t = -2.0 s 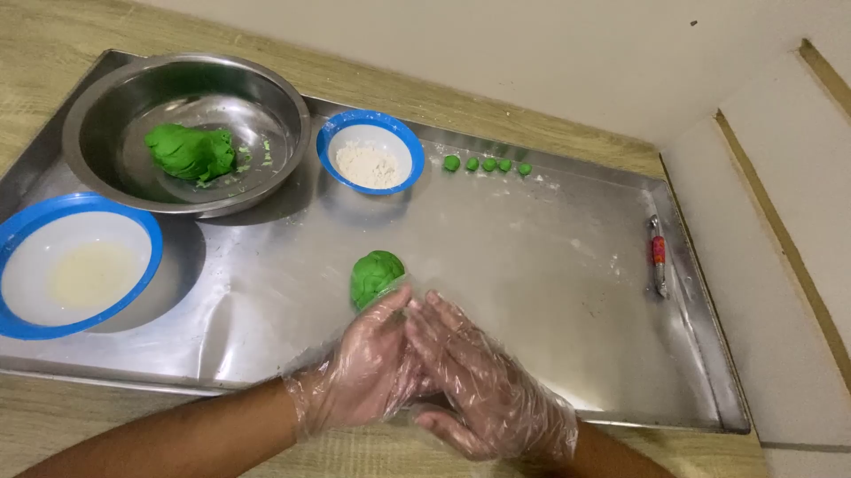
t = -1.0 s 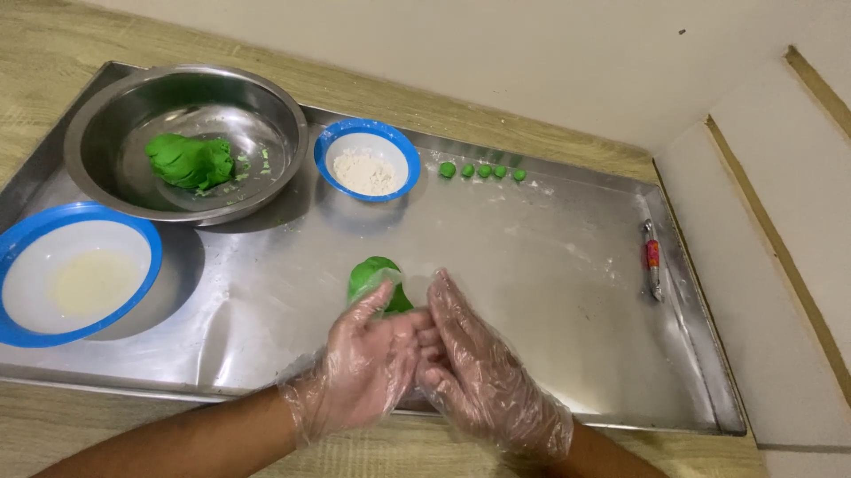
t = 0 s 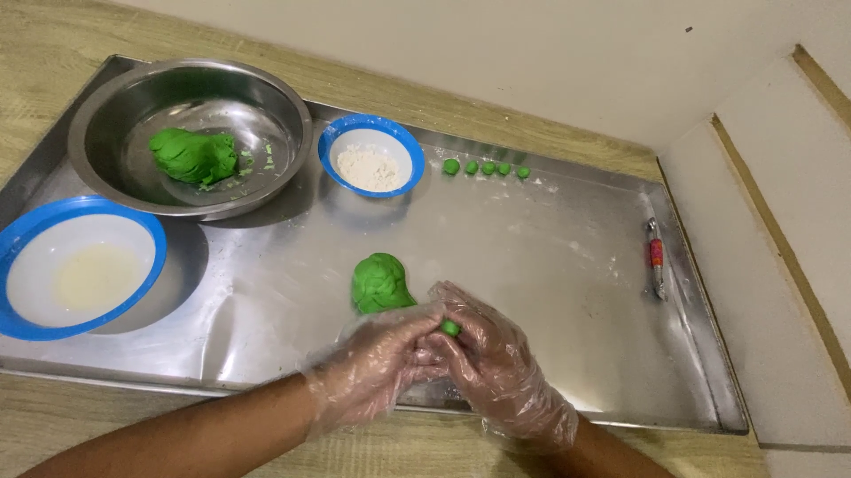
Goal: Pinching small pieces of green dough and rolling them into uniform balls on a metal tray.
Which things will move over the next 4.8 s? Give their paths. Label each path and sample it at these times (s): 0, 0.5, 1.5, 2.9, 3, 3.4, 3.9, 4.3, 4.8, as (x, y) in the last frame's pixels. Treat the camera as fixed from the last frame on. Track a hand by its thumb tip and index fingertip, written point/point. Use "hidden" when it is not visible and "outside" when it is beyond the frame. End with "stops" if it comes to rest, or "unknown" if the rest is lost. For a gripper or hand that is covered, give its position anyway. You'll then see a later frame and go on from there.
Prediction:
small green dough ball: (451, 328) (449, 329) hidden (452, 331) (452, 329) (447, 327) (449, 332) (457, 313) (444, 311)
left hand: (442, 306)/(471, 331) (446, 316)/(463, 328) (400, 288)/(407, 287) (429, 310)/(443, 319) (446, 321)/(469, 324) (445, 315)/(463, 319) (441, 318)/(463, 311) (428, 299)/(452, 303) (388, 272)/(448, 283)
right hand: (440, 334)/(442, 295) (434, 330)/(459, 279) (429, 357)/(437, 299) (446, 338)/(448, 291) (444, 336)/(454, 293) (444, 333)/(454, 299) (433, 341)/(452, 302) (472, 324)/(466, 292) (410, 387)/(423, 321)

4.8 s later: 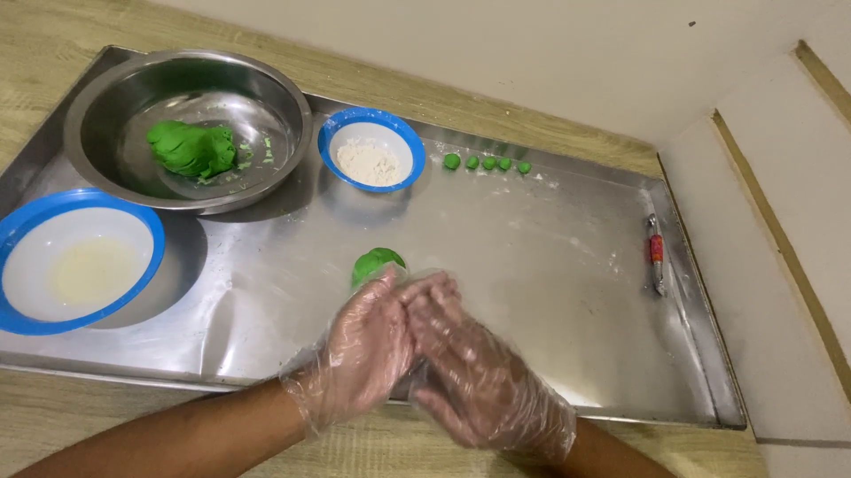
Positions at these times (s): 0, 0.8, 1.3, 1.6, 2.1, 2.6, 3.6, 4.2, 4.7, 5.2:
small green dough ball: (444, 306) (421, 303) (445, 304) (446, 311) (449, 322) hidden hidden hidden (435, 298) hidden
left hand: (388, 268)/(448, 279) (363, 271)/(433, 267) (391, 275)/(452, 293) (376, 273)/(446, 280) (406, 285)/(459, 325) (404, 287)/(464, 321) (403, 281)/(461, 322) (397, 274)/(463, 308) (364, 270)/(434, 270) (413, 292)/(459, 302)
right hand: (410, 383)/(424, 317) (412, 386)/(417, 327) (435, 345)/(456, 279) (421, 368)/(427, 311) (454, 326)/(446, 295) (443, 332)/(444, 309) (425, 359)/(445, 295) (440, 369)/(438, 306) (438, 344)/(444, 288) (428, 360)/(443, 292)

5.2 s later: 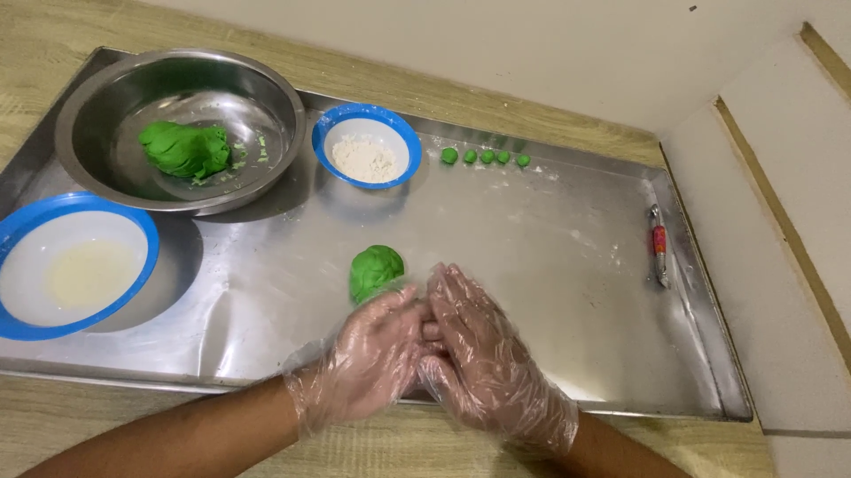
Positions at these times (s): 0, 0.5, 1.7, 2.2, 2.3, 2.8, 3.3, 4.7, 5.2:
left hand: (411, 288)/(458, 297) (438, 298)/(449, 327) (497, 239)/(466, 266) (557, 378)/(541, 295) (536, 359)/(524, 298) (534, 371)/(525, 379) (488, 251)/(517, 277) (444, 233)/(482, 272) (435, 230)/(491, 245)
right hand: (426, 356)/(439, 287) (468, 381)/(498, 305) (474, 339)/(456, 338) (539, 230)/(614, 207) (536, 232)/(610, 207) (536, 236)/(557, 210) (560, 254)/(551, 226) (466, 313)/(490, 247) (477, 327)/(475, 273)

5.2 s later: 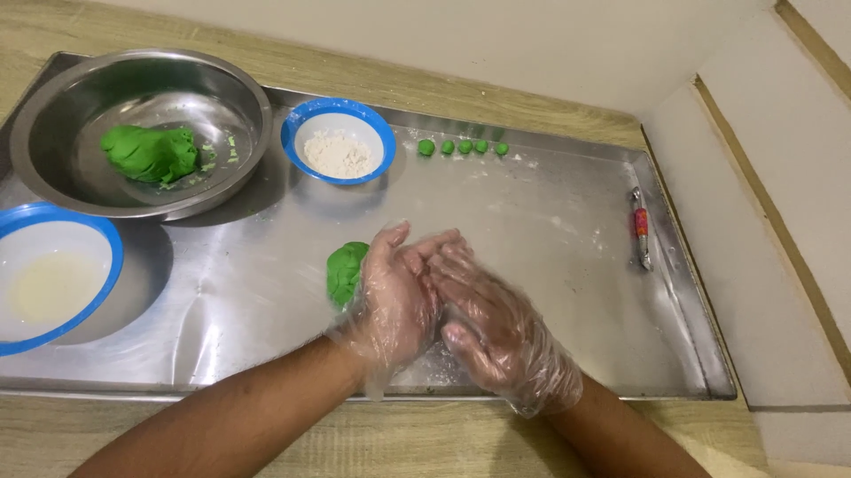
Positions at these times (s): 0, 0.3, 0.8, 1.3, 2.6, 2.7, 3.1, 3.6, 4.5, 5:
small green dough ball: hidden hidden hidden (455, 254) (454, 272) (454, 273) (473, 260) (471, 261) hidden hidden
left hand: (406, 223)/(466, 236) (416, 222)/(487, 252) (396, 220)/(456, 234) (394, 217)/(451, 235) (427, 229)/(483, 252) (434, 235)/(486, 258) (469, 243)/(476, 263) (486, 251)/(487, 269) (440, 272)/(475, 235) (464, 298)/(467, 301)
right hand: (449, 320)/(443, 265) (462, 296)/(456, 232) (442, 328)/(424, 263) (455, 294)/(460, 235) (445, 312)/(436, 242) (454, 297)/(444, 234) (464, 268)/(464, 239) (466, 271)/(471, 238) (497, 235)/(469, 244) (530, 251)/(472, 261)

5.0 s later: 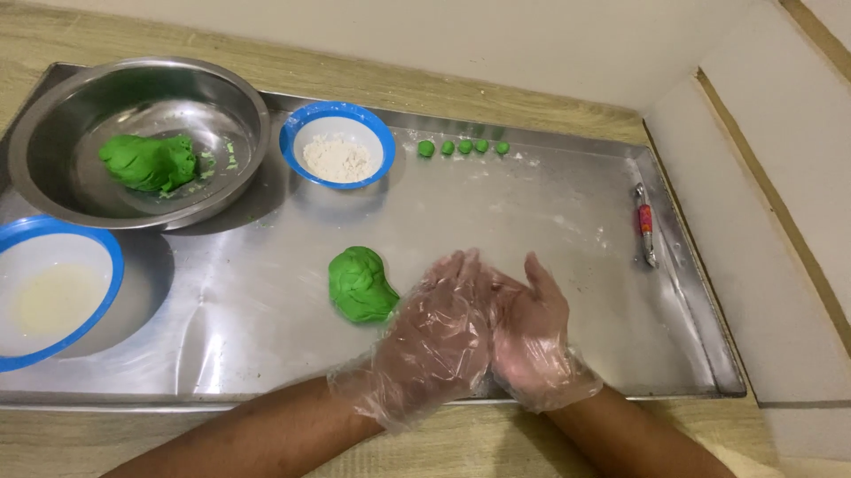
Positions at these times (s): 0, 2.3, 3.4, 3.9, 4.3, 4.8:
left hand: (465, 299)/(469, 303) (424, 292)/(459, 257) (463, 305)/(472, 303) (468, 307)/(468, 283) (490, 321)/(481, 276) (481, 305)/(489, 262)
right hand: (530, 252)/(472, 263) (534, 253)/(460, 256) (553, 254)/(471, 252) (543, 255)/(457, 260) (549, 253)/(466, 256) (541, 252)/(474, 257)

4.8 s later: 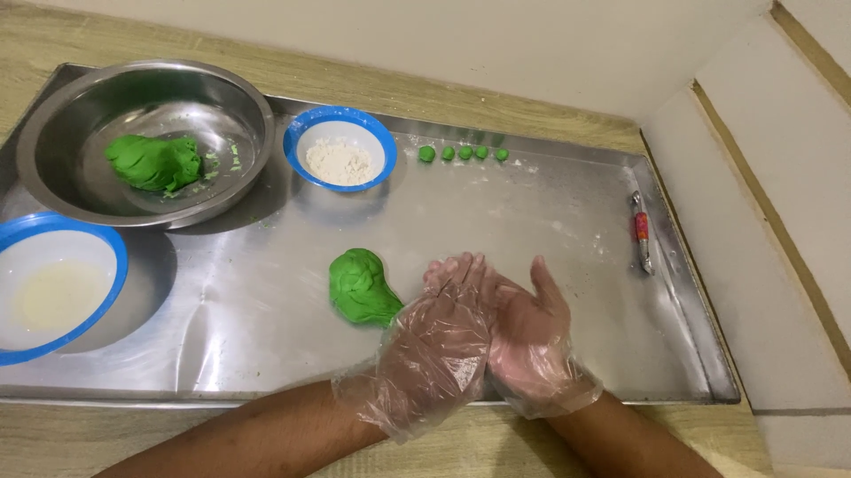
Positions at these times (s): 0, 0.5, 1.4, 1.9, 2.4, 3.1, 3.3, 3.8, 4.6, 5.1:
small green dough ball: hidden hidden (482, 266) hidden hidden hidden hidden hidden hidden (442, 276)
left hand: (478, 308)/(486, 265) (501, 356)/(509, 313) (465, 283)/(486, 248) (424, 236)/(493, 270) (402, 232)/(470, 246) (413, 234)/(468, 275) (386, 227)/(464, 239) (413, 239)/(499, 269) (417, 238)/(503, 278) (435, 233)/(470, 258)
right hand: (538, 255)/(471, 259) (545, 256)/(460, 255) (472, 278)/(476, 242) (429, 353)/(431, 279) (434, 323)/(441, 262) (433, 322)/(457, 247) (428, 331)/(446, 254) (437, 341)/(453, 261) (433, 355)/(442, 270) (446, 286)/(449, 256)

